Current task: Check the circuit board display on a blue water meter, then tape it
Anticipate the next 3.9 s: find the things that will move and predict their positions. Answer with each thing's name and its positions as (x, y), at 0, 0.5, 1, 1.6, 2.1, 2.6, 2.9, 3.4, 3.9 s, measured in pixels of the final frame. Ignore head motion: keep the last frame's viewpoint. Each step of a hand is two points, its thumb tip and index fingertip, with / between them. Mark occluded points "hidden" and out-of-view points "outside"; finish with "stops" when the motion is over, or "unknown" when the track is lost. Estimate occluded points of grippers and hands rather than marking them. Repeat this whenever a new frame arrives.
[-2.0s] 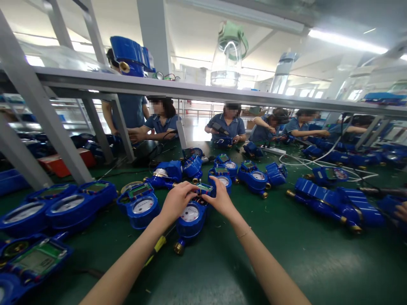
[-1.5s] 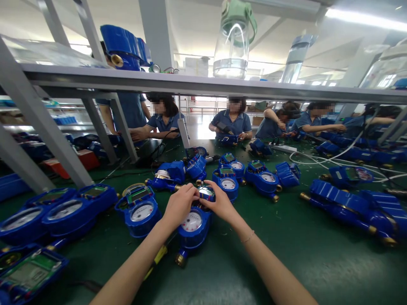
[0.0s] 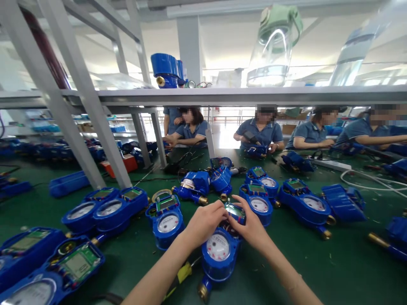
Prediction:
blue water meter with circuit board display: (221, 241) (220, 240) (221, 242) (218, 251) (218, 269) (218, 273) stops
left hand: (225, 216)/(226, 215) (224, 216)/(224, 215) (223, 215)/(225, 215) (215, 232)/(212, 212) (202, 246)/(201, 225) (201, 246)/(201, 226) stops
right hand: (230, 215)/(232, 196) (229, 217)/(232, 196) (228, 218)/(230, 197) (224, 230)/(224, 200) (216, 242)/(214, 212) (216, 240)/(214, 212) (217, 238)/(213, 212) (223, 240)/(222, 210) (223, 240)/(227, 209)

